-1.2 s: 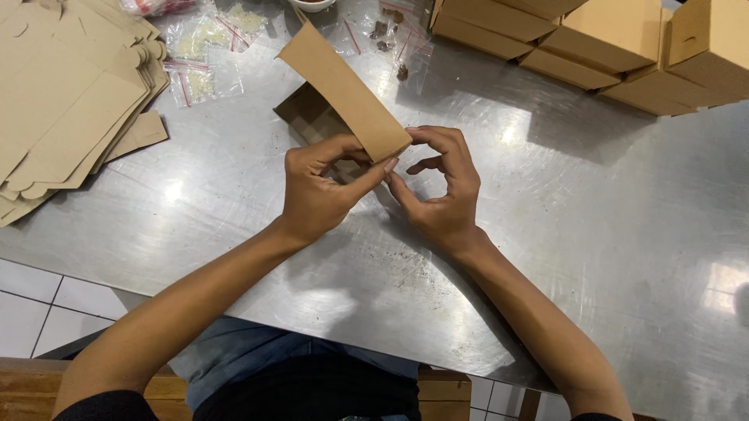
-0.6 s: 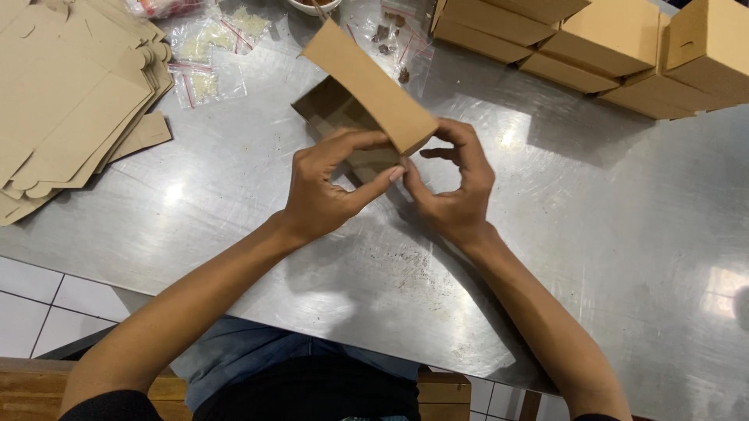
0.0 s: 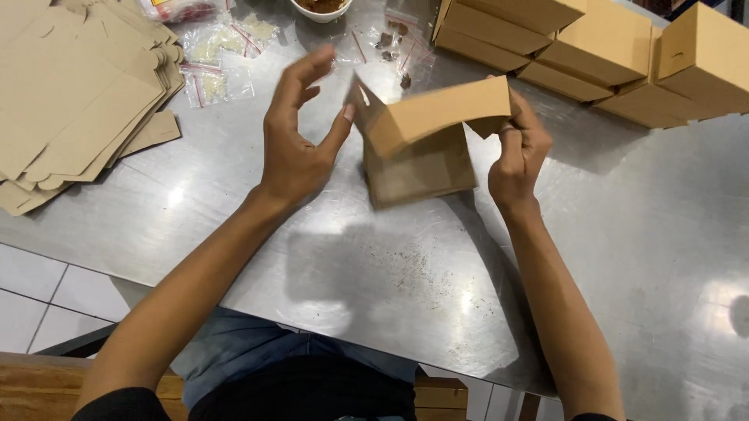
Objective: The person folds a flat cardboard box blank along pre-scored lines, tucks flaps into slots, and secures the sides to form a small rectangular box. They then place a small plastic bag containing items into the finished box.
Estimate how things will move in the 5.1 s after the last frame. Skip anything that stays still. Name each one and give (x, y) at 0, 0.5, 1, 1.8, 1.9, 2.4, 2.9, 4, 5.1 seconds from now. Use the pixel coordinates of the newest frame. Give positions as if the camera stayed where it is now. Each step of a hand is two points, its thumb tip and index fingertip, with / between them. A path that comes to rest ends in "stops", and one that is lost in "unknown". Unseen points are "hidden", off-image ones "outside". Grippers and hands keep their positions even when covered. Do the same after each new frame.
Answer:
brown cardboard box: (426, 138) (447, 159) (427, 126) (428, 122) (429, 121) (431, 126) (433, 129) (388, 121) (379, 128)
left hand: (349, 107)/(331, 51) (411, 230)/(403, 157) (368, 132)/(371, 131) (376, 147)/(386, 138) (380, 147)/(389, 134) (390, 158)/(393, 149) (390, 160)/(394, 153) (327, 91)/(329, 74) (330, 92)/(311, 86)
right hand: (507, 127)/(495, 85) (471, 114)/(487, 78) (487, 115)/(499, 96) (426, 153)/(428, 152) (433, 151)/(436, 150) (418, 163)/(417, 162) (405, 166)/(406, 165) (381, 183)/(370, 175) (360, 215)/(343, 212)

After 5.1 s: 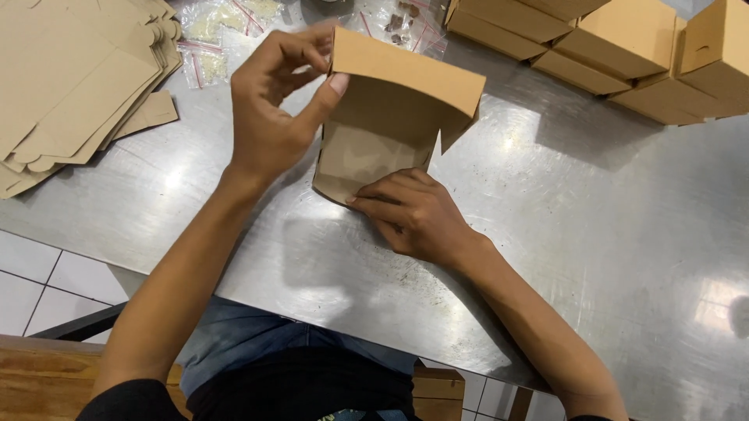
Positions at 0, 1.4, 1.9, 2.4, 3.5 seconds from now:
brown cardboard box: (392, 117) (388, 165) (371, 179) (371, 187) (338, 181)
small plastic bag with brown pieces: (347, 32) (347, 32) (347, 32) (342, 34) (292, 201)
left hand: (343, 76)/(323, 69) (368, 120)/(349, 94) (362, 142)/(347, 101) (361, 149)/(359, 109) (335, 118)/(355, 101)
right hand: (367, 207)/(349, 204) (406, 95)/(397, 83) (378, 34)/(382, 40) (346, 45)/(325, 18) (306, 210)/(296, 209)

